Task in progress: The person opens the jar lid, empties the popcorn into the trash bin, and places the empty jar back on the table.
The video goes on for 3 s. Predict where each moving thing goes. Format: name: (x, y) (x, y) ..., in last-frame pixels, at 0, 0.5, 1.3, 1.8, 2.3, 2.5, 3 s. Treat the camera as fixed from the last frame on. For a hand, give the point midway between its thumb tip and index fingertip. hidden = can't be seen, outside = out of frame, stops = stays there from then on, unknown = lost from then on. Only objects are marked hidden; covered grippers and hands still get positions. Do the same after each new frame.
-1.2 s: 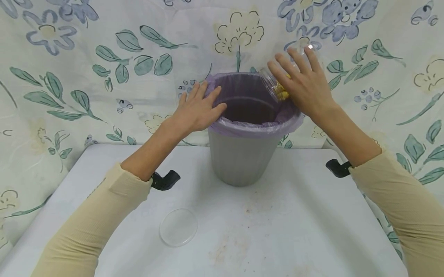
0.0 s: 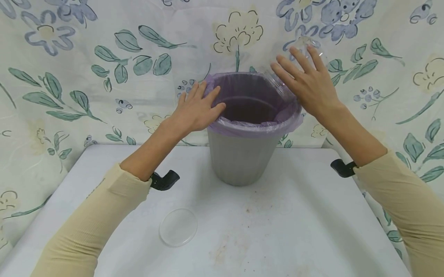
clear plastic jar: (295, 69) (298, 72) (342, 119) (331, 162) (325, 190) (324, 194) hidden
right hand: (277, 75) (292, 73) (331, 114) (322, 158) (315, 184) (315, 188) unknown

